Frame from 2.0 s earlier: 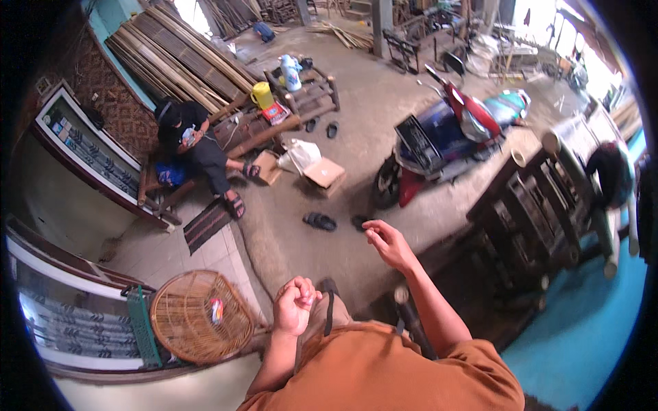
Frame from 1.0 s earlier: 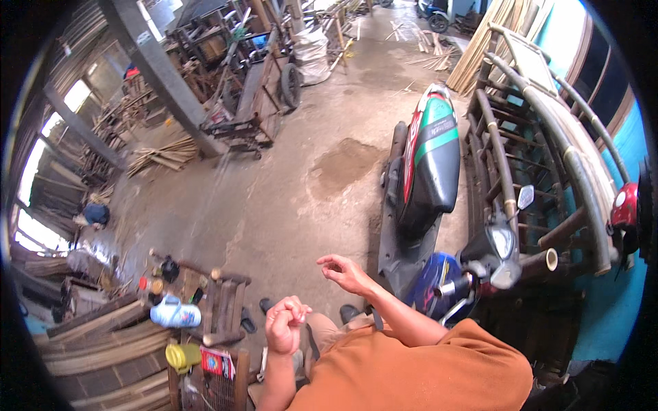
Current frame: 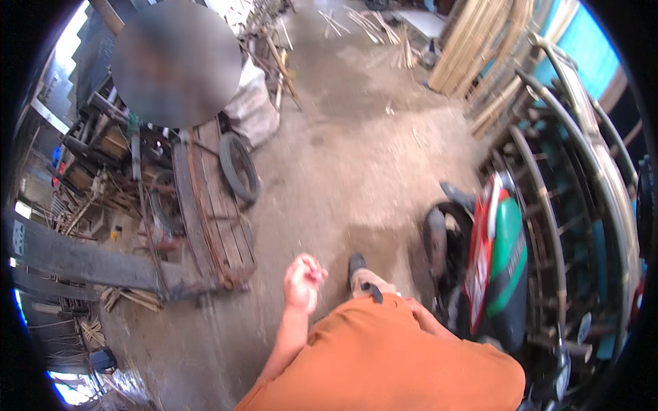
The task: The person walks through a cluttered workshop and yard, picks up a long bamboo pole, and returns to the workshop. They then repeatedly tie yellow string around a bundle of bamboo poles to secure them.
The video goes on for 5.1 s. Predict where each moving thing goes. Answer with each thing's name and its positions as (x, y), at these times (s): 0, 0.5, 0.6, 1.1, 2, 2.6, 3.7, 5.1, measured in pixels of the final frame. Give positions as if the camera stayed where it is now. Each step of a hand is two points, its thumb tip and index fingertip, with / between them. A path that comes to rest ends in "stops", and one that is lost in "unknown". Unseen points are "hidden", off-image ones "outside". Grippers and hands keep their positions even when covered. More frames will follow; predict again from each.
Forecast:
left hand: (308, 266)/(309, 268) (297, 97)/(298, 95) (306, 65)/(307, 64) (302, 24)/(304, 23) outside outside outside outside
right hand: (396, 296)/(395, 301) (352, 99)/(354, 102) (368, 121)/(373, 123) (370, 111)/(372, 115) (333, 40)/(334, 42) (314, 1)/(314, 2) outside outside

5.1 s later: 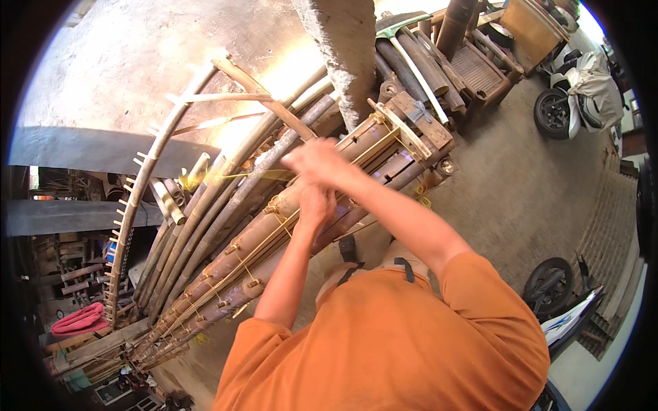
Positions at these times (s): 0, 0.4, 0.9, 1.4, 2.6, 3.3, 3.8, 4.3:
yellow string: (396, 134) (396, 134) (396, 134) (352, 134) (400, 141) stops
yellow string: (272, 177) (348, 194) (348, 188) (341, 182) stops
yellow string: (245, 265) (245, 265) (245, 265) (245, 265) (245, 265) (245, 265) (245, 265) (229, 276)
left hand: (335, 182)/(333, 178) (335, 181)/(334, 183) (335, 137)/(327, 139) (387, 140)/(380, 140) (288, 228)/(283, 221) (278, 207)/(283, 208) (238, 214)/(236, 209) (248, 254)/(252, 250)
right hand: (297, 156)/(309, 157) (346, 240)/(363, 242) (406, 210)/(398, 200) (350, 116)/(360, 116) (322, 239)/(312, 242) (295, 279)/(310, 280) (272, 290)/(266, 288) (209, 241)/(220, 245)

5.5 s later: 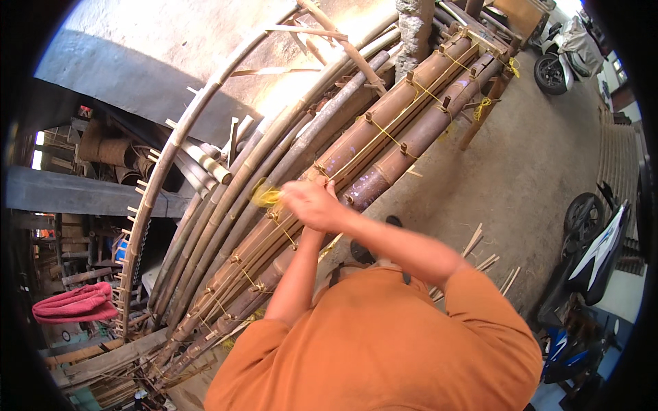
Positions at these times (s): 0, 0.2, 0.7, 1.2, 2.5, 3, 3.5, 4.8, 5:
yellow string: (283, 197) (303, 194) (332, 185) (347, 173) stops
yellow string: (285, 232) (285, 232) (291, 229) (296, 226) (307, 223) (334, 186) stops
yellow string: hidden hidden hidden hidden hidden (256, 269) (256, 292) (203, 307) (217, 308)
left hand: (335, 183)/(329, 179) (329, 179)/(329, 180) (301, 137)/(307, 142) (284, 224)/(279, 220) (261, 183)/(262, 183) (258, 265)/(250, 257) (249, 260)/(255, 257) (229, 294)/(218, 283) (227, 290)/(232, 286)
right hand: (301, 188)/(306, 198) (298, 153)/(309, 161) (346, 239)/(359, 241) (314, 236)/(309, 240) (339, 260)/(336, 265) (263, 273)/(255, 280) (235, 285)/(245, 289) (195, 307)/(201, 303) (199, 274)/(213, 277)

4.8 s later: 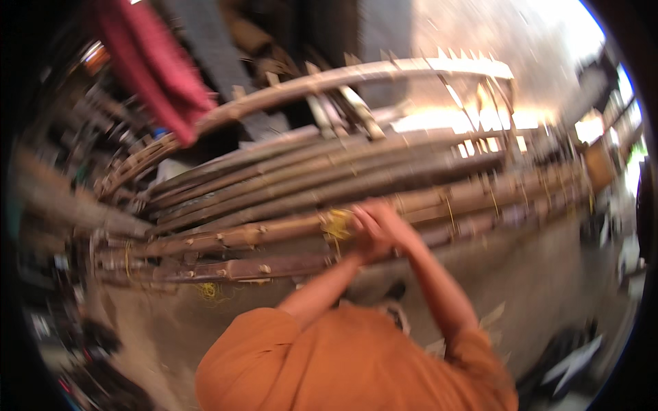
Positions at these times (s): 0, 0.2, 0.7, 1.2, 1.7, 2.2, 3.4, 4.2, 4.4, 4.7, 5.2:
long dark bamboo strip: hidden hidden hidden hidden hidden hidden (454, 348) (536, 393) (528, 368) (514, 329) (552, 276)
yellow string: (339, 226) (352, 238) (393, 223) stops
yellow string: (388, 232) (388, 232) (363, 236) (337, 240) (310, 232) (335, 231) hidden hidden hidden hidden hidden
left hand: (393, 231)/(389, 212) (385, 226)/(385, 226) (390, 163)/(392, 171) (332, 237)/(329, 237) (333, 232)/(335, 234) (328, 169)/(332, 175) (390, 373)/(400, 365) (432, 311)/(423, 321) (401, 301)/(429, 300) (326, 304)/(369, 289) (322, 187)/(311, 161)
right hand: (358, 218)/(355, 219) (380, 189)/(380, 204) (374, 276)/(379, 282) (367, 264)/(357, 263) (323, 192)/(321, 215) (317, 288)/(325, 295) (409, 351)/(409, 354) (538, 396)/(540, 392) (533, 364)/(534, 361) (540, 319)/(539, 315) (596, 250)/(586, 256)

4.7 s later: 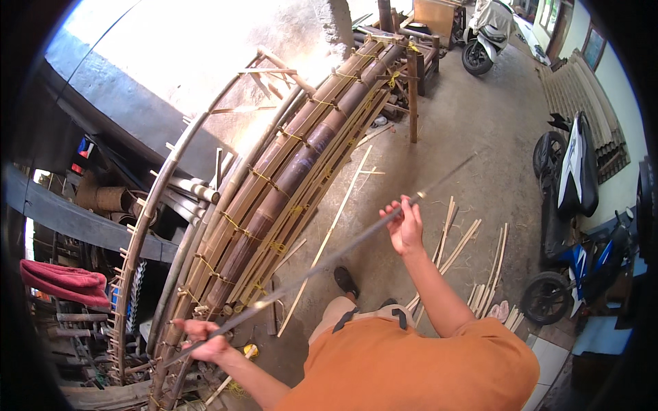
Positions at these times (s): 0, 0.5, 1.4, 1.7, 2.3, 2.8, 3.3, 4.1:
long dark bamboo strip: (334, 257) (300, 215) (306, 140) (316, 113) (343, 105) (335, 118) (330, 131) (330, 131)
yellow string: hidden (312, 73) hidden hidden (368, 53) (366, 61) (350, 57) (364, 54)
left hand: (176, 340)/(175, 319) (121, 292)/(123, 282) (246, 210)/(242, 220) (289, 124)/(282, 126) (350, 76)/(347, 78) (359, 71)/(357, 71) (361, 62)/(360, 66) (374, 55)/(369, 57)
right hand: (414, 198)/(409, 197) (358, 87)/(354, 106) (349, 61)/(348, 63) (349, 62)/(352, 61) (381, 59)/(382, 64) (387, 67)/(384, 70) (343, 46)/(350, 54) (411, 49)/(407, 50)

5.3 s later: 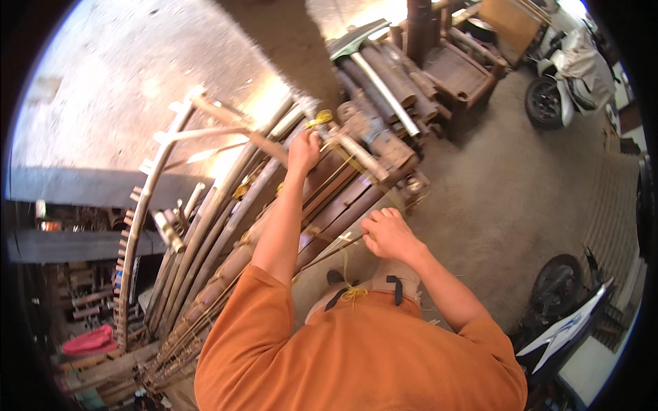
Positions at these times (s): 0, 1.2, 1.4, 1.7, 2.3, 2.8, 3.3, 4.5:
yellow string: hidden hidden hidden (242, 280) (240, 294) (240, 277) (232, 281) (232, 281)
yellow string: (223, 286) (223, 286) (223, 286) (223, 286) (223, 286) (223, 286) (223, 286) (248, 270)
left hand: (312, 134)/(309, 134) (230, 210)/(239, 211) (245, 207)/(248, 208) (231, 275)/(229, 271) (232, 279)/(235, 278) (211, 237)/(218, 235) (211, 248)/(209, 237) (196, 263)/(199, 260)
right hand: (361, 240)/(365, 237) (275, 304)/(291, 305) (273, 308)/(276, 303) (260, 303)/(254, 303) (229, 323)/(241, 323) (227, 348)/(234, 335) (225, 338)/(225, 335) (239, 328)/(234, 330)

